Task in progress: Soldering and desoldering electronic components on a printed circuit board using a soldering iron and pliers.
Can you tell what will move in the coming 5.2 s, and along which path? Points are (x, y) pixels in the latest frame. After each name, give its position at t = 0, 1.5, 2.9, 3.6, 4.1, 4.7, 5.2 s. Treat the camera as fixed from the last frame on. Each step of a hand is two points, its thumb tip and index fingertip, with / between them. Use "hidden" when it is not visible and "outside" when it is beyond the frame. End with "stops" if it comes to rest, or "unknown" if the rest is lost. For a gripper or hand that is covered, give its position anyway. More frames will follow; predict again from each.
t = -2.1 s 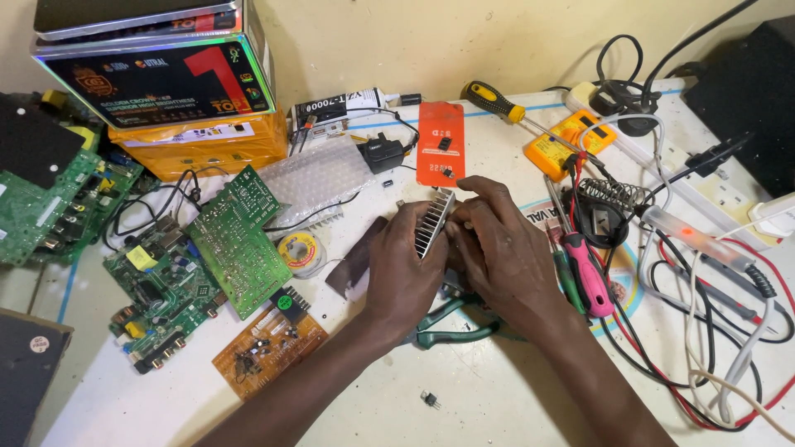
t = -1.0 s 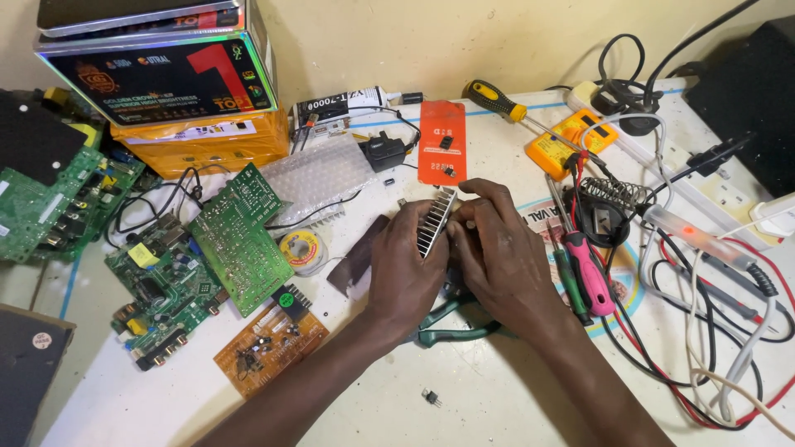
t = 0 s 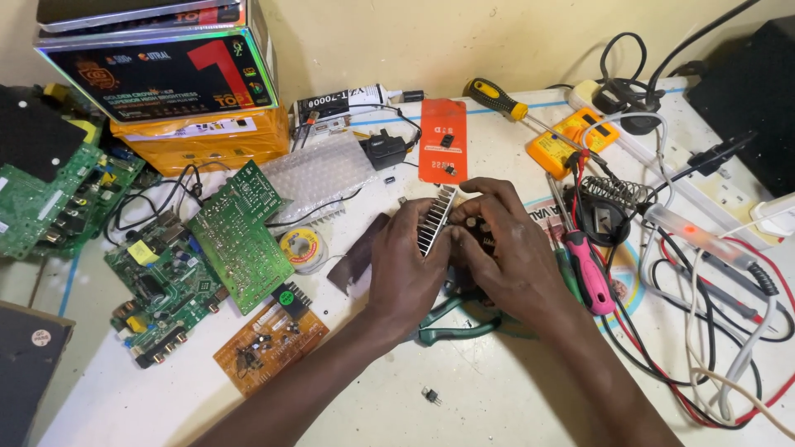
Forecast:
tan circuit board with finned heatsink: (445, 232) (467, 222) (450, 202) (449, 205) (457, 214) (470, 220) (447, 207)
left hand: (444, 230)/(438, 204) (440, 218)/(436, 188) (423, 205)/(410, 168) (422, 207)/(410, 174) (427, 216)/(424, 190) (469, 223)/(466, 194) (525, 305)/(525, 306)
right hand: (460, 224)/(457, 221) (468, 217)/(466, 195) (653, 271)/(631, 241) (669, 266)/(674, 257) (687, 247)/(682, 261) (618, 286)/(619, 281) (534, 309)/(544, 306)

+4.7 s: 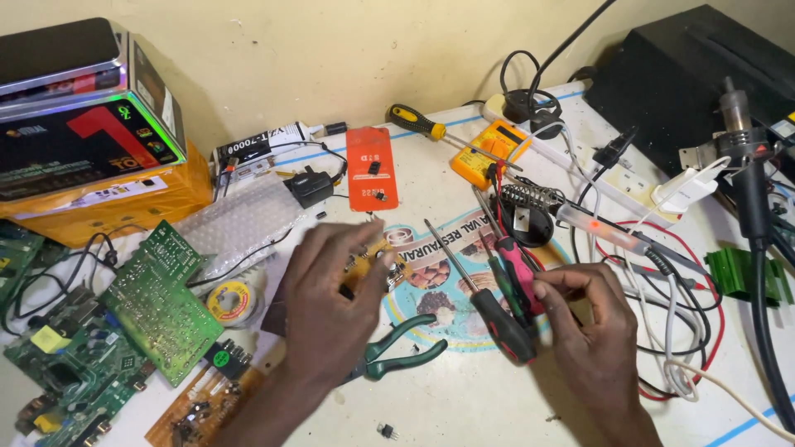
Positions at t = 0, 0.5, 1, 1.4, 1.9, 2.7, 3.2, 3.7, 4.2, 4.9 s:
tan circuit board with finned heatsink: (363, 261) (337, 252) (337, 252) (337, 252) (337, 252) (349, 259) (348, 261) stops
pink-handled screwdriver: (518, 266) (518, 266) (518, 261) (483, 327) (477, 330) (462, 331) (457, 333) (463, 328) (460, 318) (440, 312)
tiny metal screw: hidden (464, 318) (416, 275) (381, 244) (377, 246) (379, 251) (372, 254) hidden hidden hidden
left hand: (388, 253)/(380, 225) (454, 323)/(457, 323) (402, 277)/(418, 272) (370, 254)/(380, 242) (372, 252)/(385, 245) (347, 251)/(343, 218) (350, 247)/(351, 236) (352, 247)/(352, 241) (345, 249)/(345, 237) (350, 251)/(345, 247)
right hand: (542, 287)/(542, 282) (462, 327)/(471, 322) (511, 267)/(529, 275) (485, 343)/(492, 313) (471, 345)/(484, 315) (451, 340)/(464, 321) (446, 345)/(460, 321) (450, 339)/(463, 316) (450, 329)/(461, 303) (436, 314)/(435, 305)

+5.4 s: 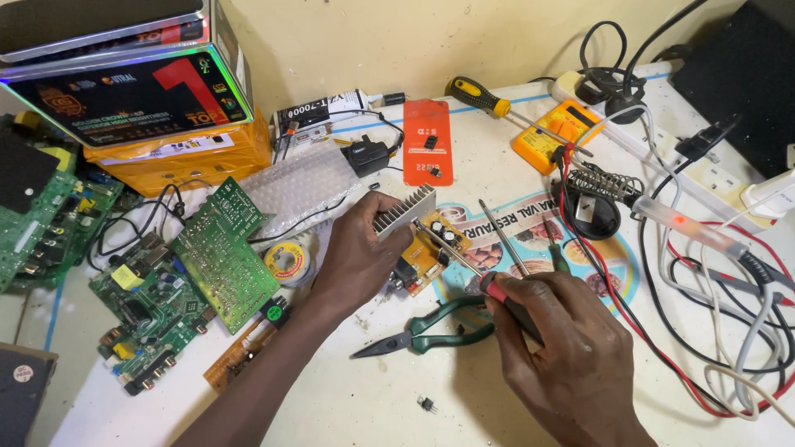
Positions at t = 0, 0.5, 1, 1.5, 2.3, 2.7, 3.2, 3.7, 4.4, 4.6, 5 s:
tan circuit board with finned heatsink: (417, 238) (419, 238) (426, 238) (425, 238) (424, 236) (423, 235) (422, 235) (413, 233) (410, 224) stops
pink-handled screwdriver: (501, 293) (499, 290) (509, 289) (509, 287) (510, 271) (509, 272) (511, 276) (503, 288) (484, 283) (463, 278) (486, 286)
black and red screwdriver: (522, 268) (522, 268) (522, 268) (522, 268) (522, 268) (522, 268) (522, 268) (522, 268) (485, 278) (495, 275) (495, 275)
small green screwdriver: (559, 260) (559, 260) (559, 260) (559, 260) (559, 260) (559, 260) (559, 260) (559, 260) (558, 284) (567, 284) (567, 284)
left hand: (410, 224)/(404, 223) (410, 225)/(411, 201) (414, 227)/(416, 200) (412, 227)/(410, 197) (408, 225)/(408, 197) (406, 224)/(409, 199) (410, 224)/(405, 197) (409, 220)/(407, 193) (404, 212)/(394, 176) stops
right hand: (495, 294)/(497, 284) (497, 289)/(495, 280) (507, 291)/(510, 275) (500, 286)/(508, 283) (497, 274)/(509, 269) (494, 274)/(513, 265) (514, 276)/(514, 266) (473, 318)/(493, 269) (473, 279)/(483, 263) (458, 294)/(459, 270) (466, 289)/(472, 259)

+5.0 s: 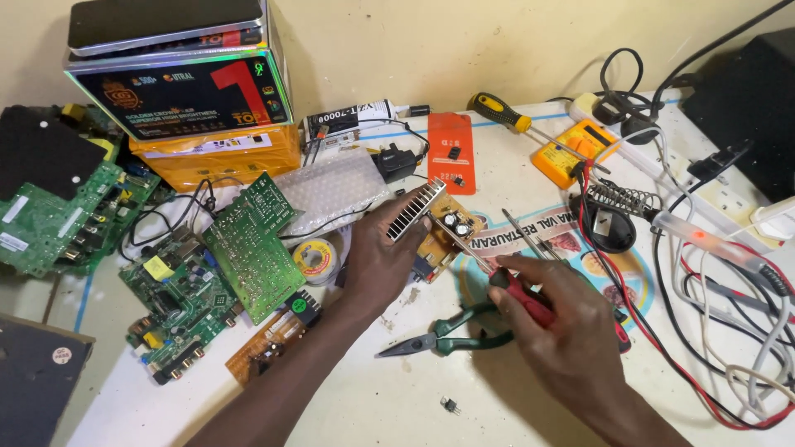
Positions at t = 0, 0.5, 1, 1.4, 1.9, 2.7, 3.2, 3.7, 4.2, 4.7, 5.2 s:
tan circuit board with finned heatsink: (435, 230) (437, 232) (444, 242) (447, 240) (446, 245) (448, 259) (450, 260) (448, 262) (443, 251) stops
pink-handled screwdriver: (514, 289) (517, 302) (518, 291) (527, 296) (532, 289) (541, 303) (537, 298) (538, 298) (524, 279) (542, 281) (534, 285)
left hand: (431, 218)/(422, 186) (432, 221)/(428, 195) (423, 201)/(434, 196) (421, 203)/(444, 198) (431, 204)/(424, 195) (437, 216)/(427, 208) (439, 218)/(445, 216) (428, 211)/(409, 257) (417, 206)/(429, 201) (425, 203)/(394, 242) (418, 205)/(416, 247)
right hand: (496, 292)/(501, 263) (493, 317)/(494, 282) (521, 306)/(496, 278) (507, 310)/(509, 272) (524, 295)/(500, 275) (523, 327)/(515, 289) (540, 315)/(518, 290) (559, 313)/(508, 286) (538, 295)/(514, 269) (529, 300)/(524, 267) (521, 319)/(510, 276)

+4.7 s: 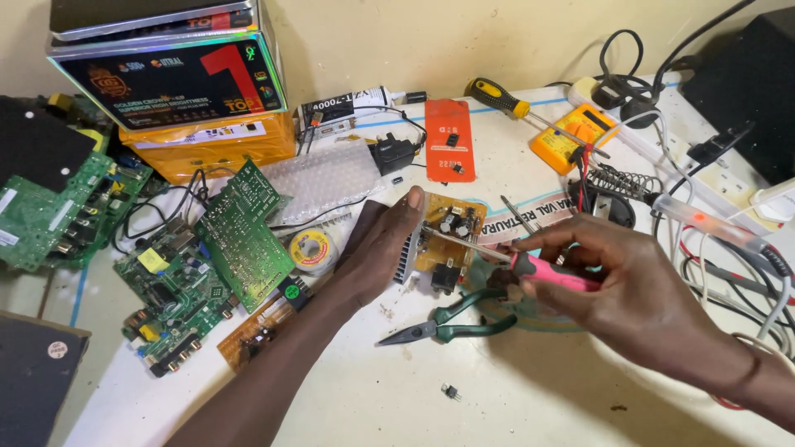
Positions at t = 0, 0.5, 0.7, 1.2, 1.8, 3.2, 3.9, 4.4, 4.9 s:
pink-handled screwdriver: (537, 267) (529, 271) (527, 272) (533, 260) (526, 268) (524, 264) (525, 288) (519, 283) (519, 283)
left hand: (418, 189)/(387, 231) (410, 192)/(410, 235) (419, 187)/(384, 227) (416, 189)/(419, 185) (416, 188)/(385, 221) (420, 191)/(389, 234) (403, 182)/(404, 179) (393, 178)/(400, 174) (390, 180)/(397, 172)
right hand: (525, 286)/(519, 253) (516, 305)/(505, 262) (533, 291)/(497, 264) (526, 276)/(514, 248) (522, 276)/(509, 254) (570, 295)/(506, 263) (520, 300)/(496, 276) (510, 297)/(492, 272) (512, 297)/(493, 273)

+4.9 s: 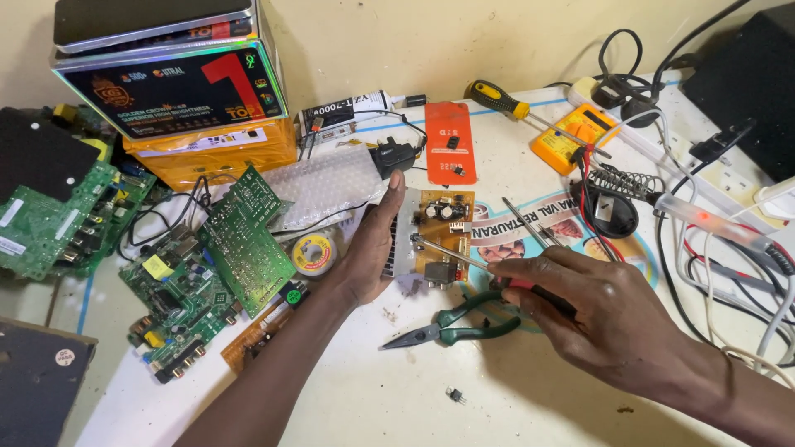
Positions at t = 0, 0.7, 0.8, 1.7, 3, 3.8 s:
tan circuit board with finned heatsink: (431, 237) (438, 241) (437, 245) (436, 242) (440, 248) (441, 251)
pink-handled screwdriver: (522, 283) (514, 273) (523, 276) (503, 255) (532, 263) (534, 276)
left hand: (391, 183)/(399, 175) (409, 185)/(395, 224) (413, 186)/(381, 224) (409, 184)/(415, 179) (420, 190)/(389, 238) (421, 199)/(429, 240)
right hand: (515, 298)/(495, 274) (522, 292)/(494, 270) (512, 294)/(489, 273) (530, 274)/(492, 251) (515, 271)/(489, 263) (519, 294)/(494, 261)

